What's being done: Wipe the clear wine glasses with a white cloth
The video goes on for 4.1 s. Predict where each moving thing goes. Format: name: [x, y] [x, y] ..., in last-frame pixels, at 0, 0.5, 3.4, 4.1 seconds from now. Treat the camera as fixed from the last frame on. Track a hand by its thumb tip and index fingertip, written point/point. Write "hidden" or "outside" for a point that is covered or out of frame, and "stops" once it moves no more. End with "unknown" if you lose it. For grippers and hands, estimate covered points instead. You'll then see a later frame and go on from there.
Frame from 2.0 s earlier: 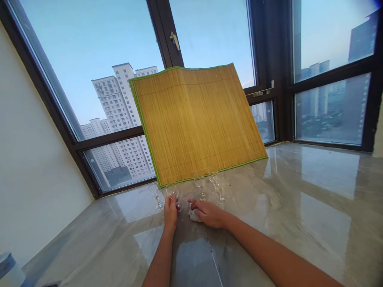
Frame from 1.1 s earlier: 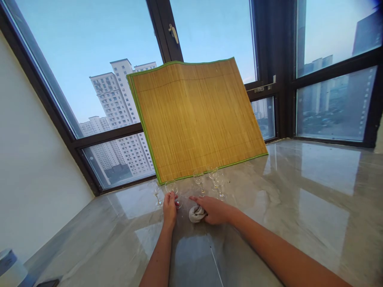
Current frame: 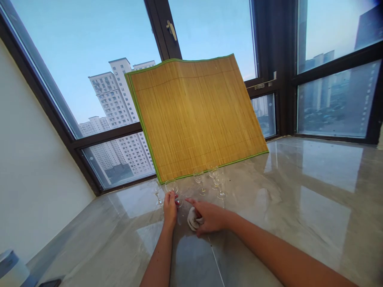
white cloth: [193, 218] [195, 202] [197, 223] [196, 203]
right hand: [199, 233]/[186, 199] [201, 209]/[190, 188] [195, 252]/[190, 187] [203, 211]/[193, 184]

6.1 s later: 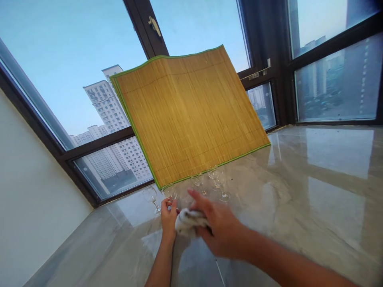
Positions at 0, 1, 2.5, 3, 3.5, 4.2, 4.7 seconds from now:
white cloth: [190, 222] [201, 200] [195, 211] [198, 204] [200, 199] [204, 193] [202, 197]
clear wine glass: [171, 198] [182, 205] [185, 208] [188, 206] [188, 202] [179, 199] [176, 203]
left hand: [175, 199]/[172, 200] [181, 204]/[184, 203] [188, 209]/[190, 206] [189, 210]/[189, 204] [192, 207]/[188, 199] [172, 197]/[186, 198] [177, 196]/[185, 201]
right hand: [200, 226]/[186, 192] [205, 206]/[197, 186] [198, 225]/[191, 188] [197, 211]/[194, 187] [199, 198]/[199, 181] [204, 198]/[201, 180] [202, 202]/[196, 186]

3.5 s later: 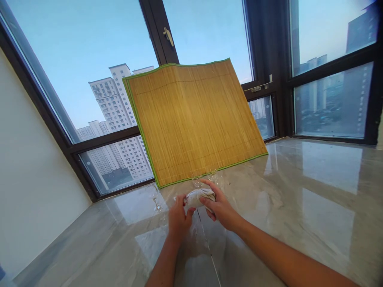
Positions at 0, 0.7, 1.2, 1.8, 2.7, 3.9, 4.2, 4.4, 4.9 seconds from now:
white cloth: [200, 198] [204, 193] [202, 197] [204, 194] hidden [195, 231] [196, 232] [194, 232] [193, 219]
clear wine glass: [189, 200] [183, 196] [180, 199] [183, 200] [192, 202] [203, 188] stops
left hand: [192, 205]/[188, 198] [173, 195]/[186, 197] [178, 194]/[185, 199] [186, 196]/[189, 200] [192, 208]/[188, 208] [155, 207]/[149, 202] [159, 208]/[149, 201] [161, 207]/[150, 201] [163, 208]/[155, 199]
right hand: [200, 196]/[200, 181] [204, 198]/[202, 181] [201, 201]/[196, 186] [205, 199]/[199, 189] unknown

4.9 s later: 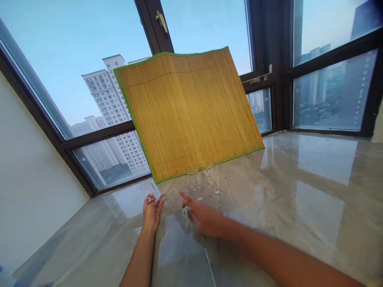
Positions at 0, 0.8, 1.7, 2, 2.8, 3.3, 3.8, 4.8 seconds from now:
white cloth: [188, 213] [199, 238] [200, 239] [200, 239] [200, 244] [192, 205] [197, 191] [190, 200]
clear wine glass: [150, 193] [152, 193] [155, 192] [159, 194] [162, 195] [164, 193] [174, 196] [176, 198]
left hand: [159, 202]/[152, 194] [161, 200]/[155, 193] [162, 199]/[157, 194] [163, 199]/[159, 193] [164, 200]/[161, 195] [163, 199]/[161, 194] [179, 203]/[178, 191] [181, 204]/[179, 193]
right hand: [191, 216]/[181, 194] [200, 241]/[177, 205] [201, 242]/[176, 208] [203, 243]/[177, 210] [202, 246]/[177, 215] [197, 204]/[192, 181] [196, 194]/[196, 180] [197, 211]/[186, 182]

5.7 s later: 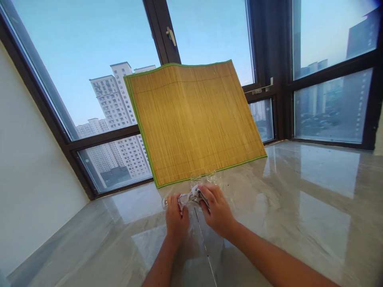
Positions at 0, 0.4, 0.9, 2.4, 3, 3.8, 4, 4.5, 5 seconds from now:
white cloth: [197, 197] [196, 199] [195, 200] [192, 204] [194, 202] [192, 207] [190, 207] [188, 202] [191, 201]
right hand: [203, 200]/[197, 185] [199, 208]/[193, 185] [201, 207]/[194, 184] [198, 205]/[194, 189] [200, 200]/[203, 184] [199, 218]/[192, 188] [200, 222]/[193, 188] [198, 210]/[191, 187] [200, 205]/[193, 192]

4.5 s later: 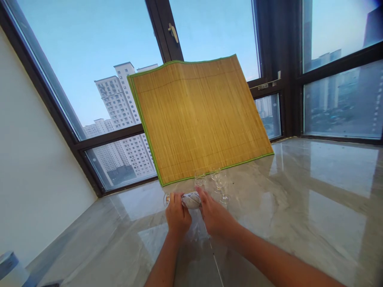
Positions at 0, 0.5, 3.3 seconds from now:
white cloth: [192, 200] [195, 199] [216, 177]
clear wine glass: [184, 200] [186, 199] [206, 198]
left hand: [183, 202]/[185, 196] [185, 201]/[188, 197] [215, 219]/[213, 208]
right hand: [203, 208]/[195, 185] [204, 203]/[197, 190] [225, 176]/[235, 152]

